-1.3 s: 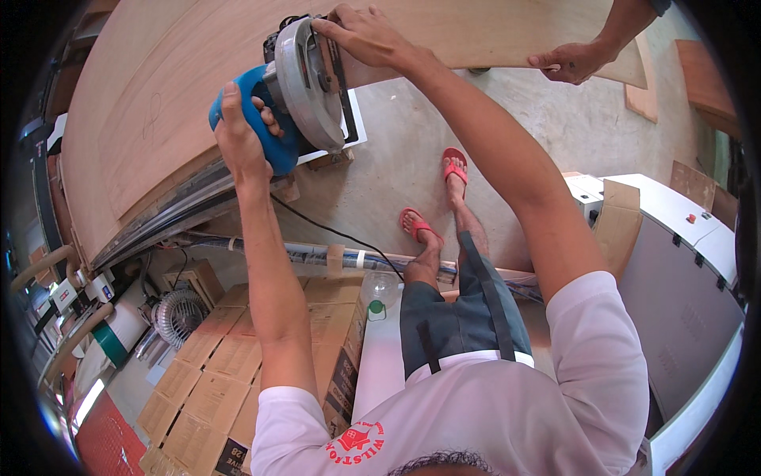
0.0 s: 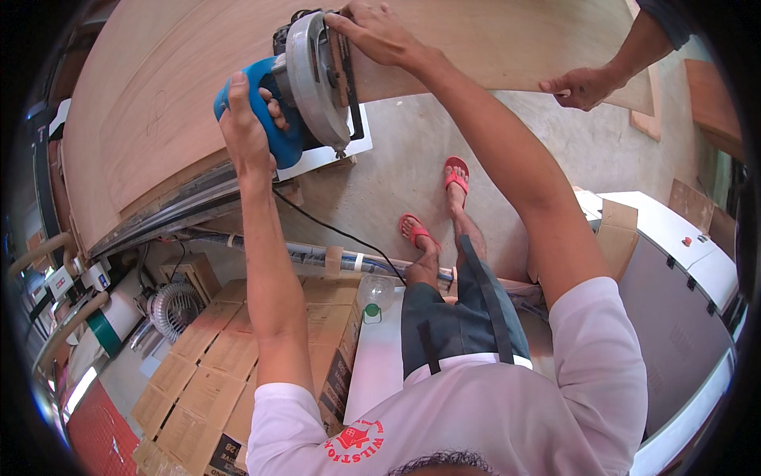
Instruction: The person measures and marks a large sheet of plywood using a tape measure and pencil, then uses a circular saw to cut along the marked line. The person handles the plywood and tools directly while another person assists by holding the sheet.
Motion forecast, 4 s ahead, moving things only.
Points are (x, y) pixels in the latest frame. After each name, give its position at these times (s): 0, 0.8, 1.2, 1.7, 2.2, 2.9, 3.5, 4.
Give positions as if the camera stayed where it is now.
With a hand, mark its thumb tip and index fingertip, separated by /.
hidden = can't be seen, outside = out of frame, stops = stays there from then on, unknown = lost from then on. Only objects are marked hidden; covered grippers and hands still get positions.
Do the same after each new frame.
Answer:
blue and silver circular saw: (298, 92) (296, 85) (296, 80) (295, 75) (294, 71) (293, 63) (292, 57) (292, 50)
left hand: (236, 75)/(267, 95) (234, 67)/(266, 86) (234, 61)/(266, 82) (233, 56)/(265, 76) (233, 52)/(265, 72) (232, 43)/(263, 64) (233, 35)/(264, 57) (234, 29)/(262, 50)
right hand: (326, 18)/(338, 20) (325, 14)/(339, 17) (327, 7)/(341, 13) (327, 2)/(339, 7) outside/(338, 4) outside outside outside

